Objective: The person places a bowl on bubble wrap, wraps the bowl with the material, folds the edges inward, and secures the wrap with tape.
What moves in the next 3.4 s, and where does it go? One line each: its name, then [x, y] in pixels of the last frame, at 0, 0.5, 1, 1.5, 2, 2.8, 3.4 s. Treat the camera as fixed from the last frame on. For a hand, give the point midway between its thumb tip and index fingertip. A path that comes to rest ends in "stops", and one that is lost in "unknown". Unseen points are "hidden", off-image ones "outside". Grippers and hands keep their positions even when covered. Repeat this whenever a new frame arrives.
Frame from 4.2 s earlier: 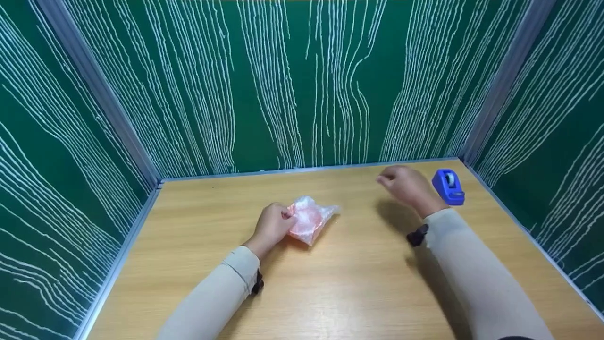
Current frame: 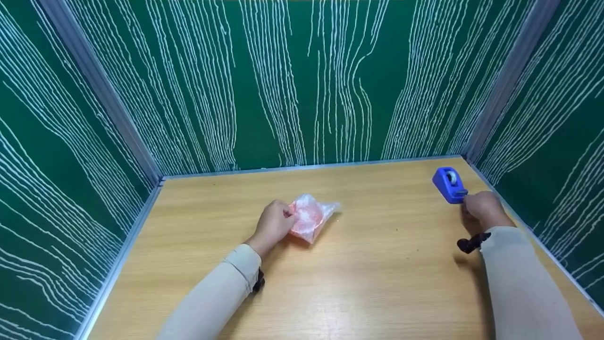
piece of clear tape: hidden hidden hidden [363, 204] [298, 209] hidden hidden

